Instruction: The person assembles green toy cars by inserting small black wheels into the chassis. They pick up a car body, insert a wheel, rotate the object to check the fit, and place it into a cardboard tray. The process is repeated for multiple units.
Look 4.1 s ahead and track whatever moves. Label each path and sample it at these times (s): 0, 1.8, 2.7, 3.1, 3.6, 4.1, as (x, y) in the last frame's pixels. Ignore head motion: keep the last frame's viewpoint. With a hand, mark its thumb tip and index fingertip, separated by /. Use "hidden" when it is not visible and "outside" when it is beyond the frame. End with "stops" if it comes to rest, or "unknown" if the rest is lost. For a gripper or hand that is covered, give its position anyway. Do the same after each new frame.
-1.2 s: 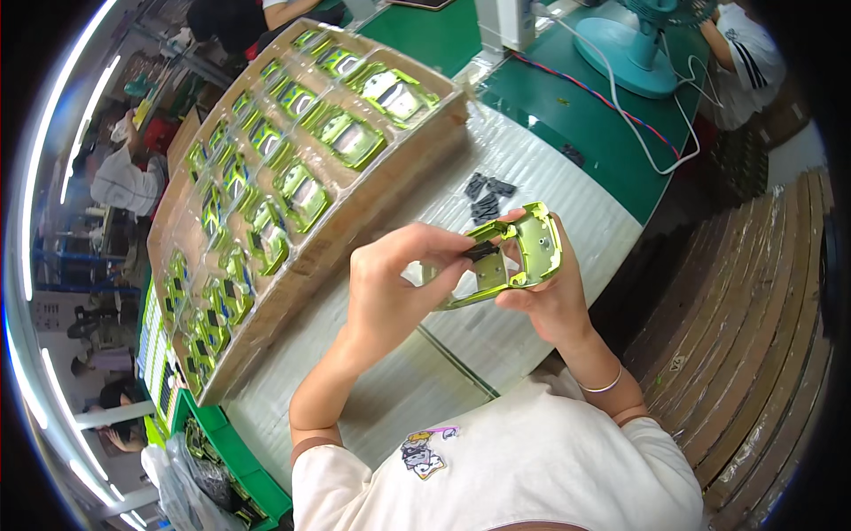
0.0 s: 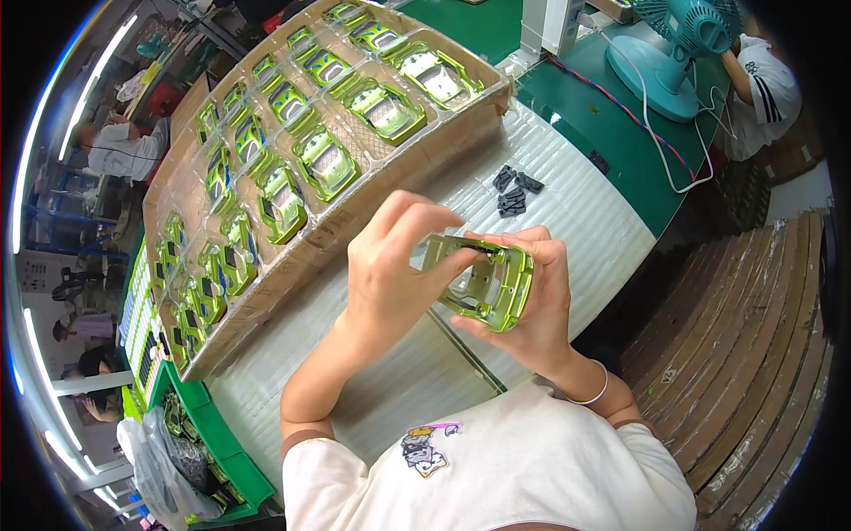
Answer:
green toy car body: (479, 281) (408, 282) (404, 315) (428, 335) (436, 344) (437, 346)
small black plastic insert: (468, 248) (447, 249) (443, 273) (462, 298) (466, 310) (470, 312)
left hand: (462, 242)/(453, 224) (454, 259)/(423, 226) (451, 268)/(427, 254) (470, 301)/(455, 287) (494, 317)/(456, 301) (500, 323)/(465, 303)
right hand: (452, 321)/(498, 238) (512, 266)/(493, 233) (458, 305)/(471, 246) (454, 305)/(473, 281) (456, 313)/(478, 297) (456, 321)/(484, 306)

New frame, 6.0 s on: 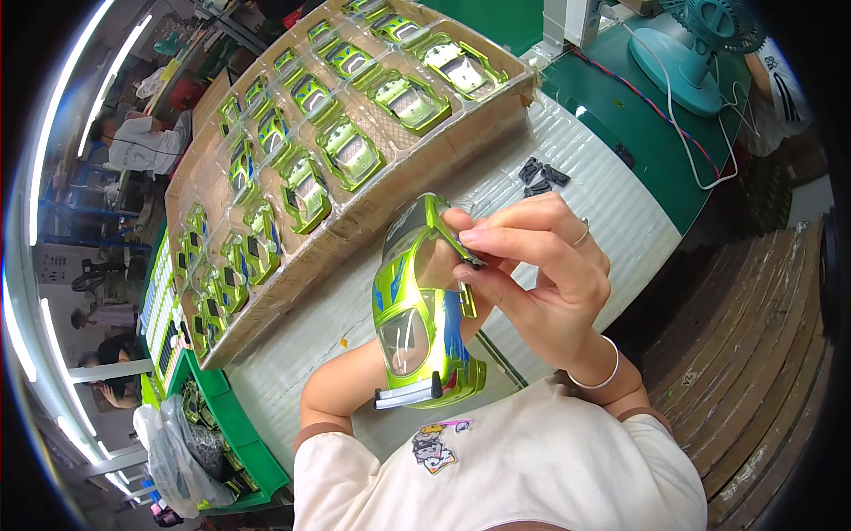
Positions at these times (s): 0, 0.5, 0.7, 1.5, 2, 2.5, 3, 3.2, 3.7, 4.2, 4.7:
green toy car body: (425, 305) (447, 304) (444, 280) (480, 251) (511, 257) (514, 273) (527, 303) (522, 310) (513, 297) (504, 295) (485, 271)
small black plastic insert: (463, 252) (490, 258) (482, 243) (479, 228) (478, 219) (488, 242) hidden hidden hidden hidden hidden
left hand: (436, 231)/(451, 222) (488, 273)/(474, 238) (480, 256)/(472, 224) (465, 247)/(430, 174) (475, 256)/(463, 214) (467, 256)/(461, 236) (480, 271)/(470, 246) (480, 272)/(468, 251) (484, 255)/(478, 231) (474, 248)/(461, 229) (462, 226)/(473, 196)
right hand: (464, 267)/(473, 239) (486, 270)/(495, 241) (491, 251)/(492, 225) (481, 324)/(471, 192) (538, 309)/(492, 190) (506, 365)/(497, 210) (473, 369)/(506, 240) (462, 363)/(502, 248) (456, 346)/(491, 238) (448, 321)/(482, 235) (456, 291)/(496, 193)

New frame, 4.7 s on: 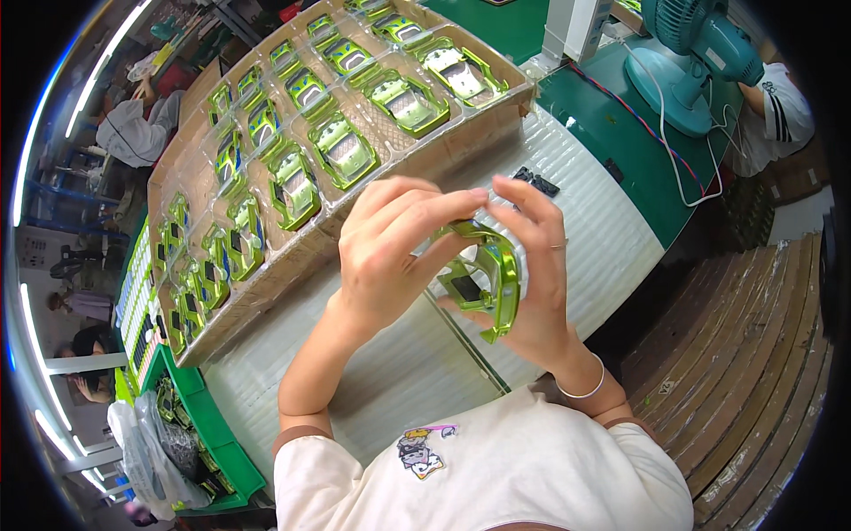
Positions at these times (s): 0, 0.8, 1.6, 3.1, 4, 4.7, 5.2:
green toy car body: (479, 276) (446, 290) (428, 313) (410, 308) (436, 329) (445, 327) (470, 346)
small black plastic insert: hidden hidden (452, 262) (451, 259) (481, 294) (484, 285) (490, 290)
left hand: (456, 231)/(471, 202) (473, 269)/(460, 245) (483, 286)/(473, 235) (467, 248)/(454, 245) (481, 289)/(458, 279) (463, 290)/(459, 271) (478, 301)/(471, 275)
right hand: (447, 296)/(496, 199) (461, 336)/(549, 216) (484, 296)/(498, 228) (464, 328)/(475, 325) (466, 303)/(493, 283) (467, 296)/(488, 270) (475, 300)/(495, 276)

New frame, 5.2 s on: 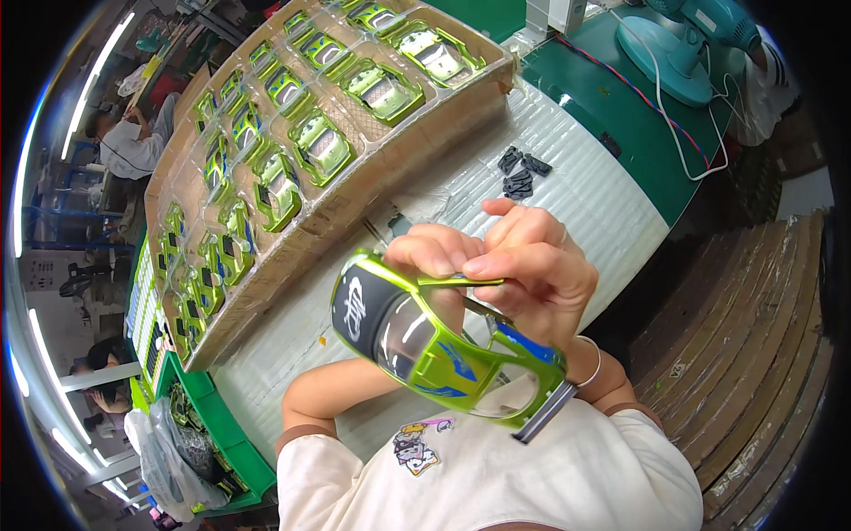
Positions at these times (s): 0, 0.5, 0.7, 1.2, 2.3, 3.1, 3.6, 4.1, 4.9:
green toy car body: (445, 345) (418, 321) (408, 296) (407, 306) (398, 297) (467, 191) (523, 276) (542, 304) (488, 321)
small black plastic insert: (465, 284) (456, 260) (457, 252) (465, 279) (435, 243) hidden hidden hidden hidden
left hand: (452, 297)/(444, 268) (424, 248)/(442, 236) (429, 236)/(453, 211) (464, 279)/(433, 258) (427, 247)/(409, 225) (496, 277)/(405, 132) (503, 302)/(452, 190) (500, 326)/(469, 306) (451, 258)/(434, 211)
right hand: (453, 294)/(468, 269) (452, 283)/(464, 249) (452, 273)/(465, 246) (458, 298)/(473, 266) (461, 321)/(472, 224) (461, 299)/(482, 175) (515, 345)/(544, 217) (510, 358)/(570, 277) (450, 358)/(498, 272)

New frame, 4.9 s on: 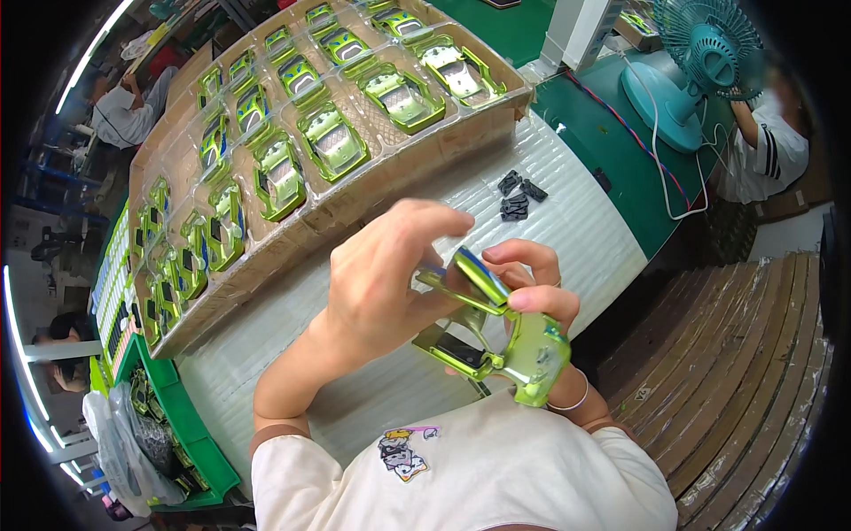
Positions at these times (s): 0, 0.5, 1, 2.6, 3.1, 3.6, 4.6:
green toy car body: (492, 329) (492, 328) (496, 281) (189, 162) stops
green toy car body: (214, 139) (214, 139) (214, 139) (586, 227) (663, 267) (623, 254) (529, 265)
small black plastic insert: (601, 179) (601, 179) (601, 179) (601, 179) (602, 184) (584, 197) (492, 258)
left hand: (459, 268)/(459, 220) (449, 291)/(451, 237) (486, 340)/(498, 225) (530, 242)/(565, 215) (595, 183)/(607, 175) (582, 238)/(597, 228) (466, 284)/(481, 274)
right hand: (446, 364)/(511, 283) (496, 403)/(540, 264) (499, 337)/(540, 216) (585, 260)/(584, 201) (657, 287)/(665, 250) (594, 292)/(635, 232) (525, 311)/(547, 209)

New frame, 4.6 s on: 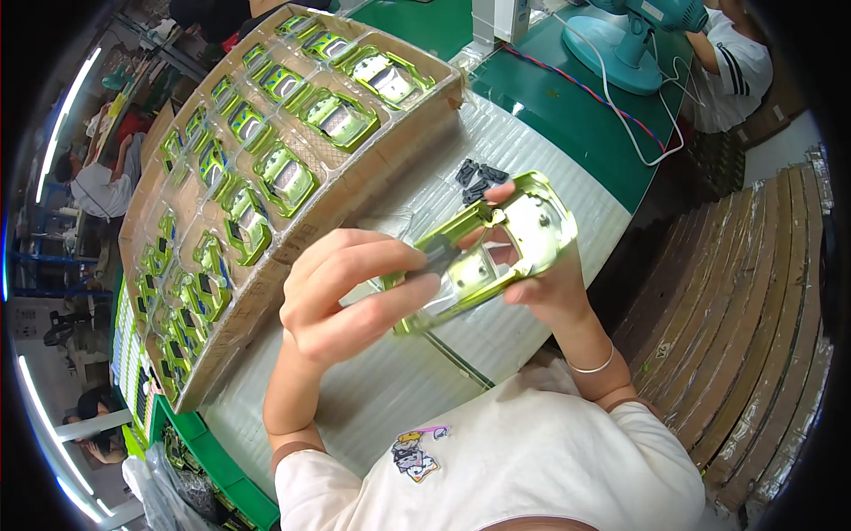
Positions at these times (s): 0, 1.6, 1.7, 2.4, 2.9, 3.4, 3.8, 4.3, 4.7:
green toy car body: (481, 255) (479, 278) (478, 271) (457, 267) (475, 275) (468, 271) (437, 290) (371, 271) (334, 264)
small black plastic insert: (439, 258) (472, 252) (469, 247) (458, 244) (467, 248) (460, 249) hidden hidden hidden
left hand: (422, 288)/(428, 277) (443, 285)/(452, 275) (444, 266)/(441, 249) (446, 240)/(444, 217) (451, 263)/(439, 251) (455, 257)/(439, 247) (452, 253)/(450, 226) (403, 250)/(370, 221) (391, 205)/(361, 193)
right hand: (491, 301)/(493, 191) (494, 319)/(480, 220) (485, 328)/(482, 220) (448, 326)/(471, 219) (484, 336)/(492, 214) (457, 335)/(478, 226) (439, 324)/(446, 232) (440, 330)/(452, 234) (415, 363)/(415, 272)

